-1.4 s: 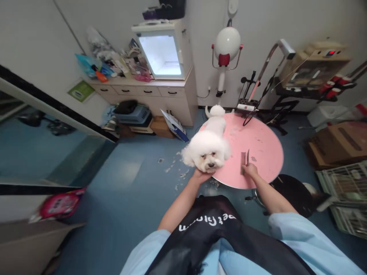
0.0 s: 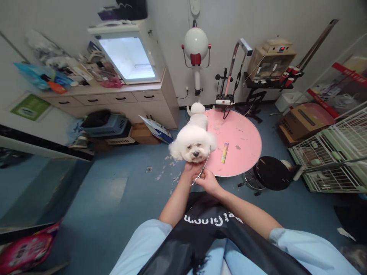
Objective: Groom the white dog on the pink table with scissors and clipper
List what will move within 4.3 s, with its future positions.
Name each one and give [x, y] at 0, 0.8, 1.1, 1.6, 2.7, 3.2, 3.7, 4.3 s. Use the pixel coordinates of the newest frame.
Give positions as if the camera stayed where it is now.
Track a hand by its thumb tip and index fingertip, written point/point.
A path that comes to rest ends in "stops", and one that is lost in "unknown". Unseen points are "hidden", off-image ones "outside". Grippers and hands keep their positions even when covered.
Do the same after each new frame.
silver grooming scissors: [201, 173] [203, 167] [204, 159] [202, 155] [191, 171] [192, 168] [194, 169] [196, 170]
right hand: [192, 181]/[197, 175] [199, 172]/[199, 167] [204, 162]/[201, 160] [202, 161]/[200, 159] [177, 177]/[186, 172] [177, 177]/[184, 173] [182, 179]/[188, 174] [185, 177]/[193, 171]

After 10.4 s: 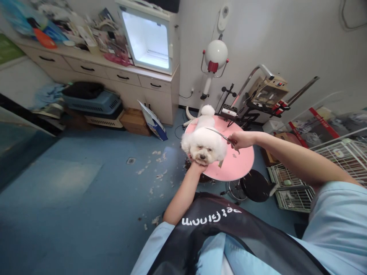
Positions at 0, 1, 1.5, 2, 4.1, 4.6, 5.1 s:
silver grooming scissors: [222, 137] [230, 142] [224, 144] [225, 147] [220, 133] stops
right hand: [234, 150]/[233, 148] [232, 158]/[232, 154] [230, 162]/[229, 158] [228, 161]/[226, 157] [235, 144]/[233, 139] [234, 146]/[231, 142] [235, 145]/[230, 142]

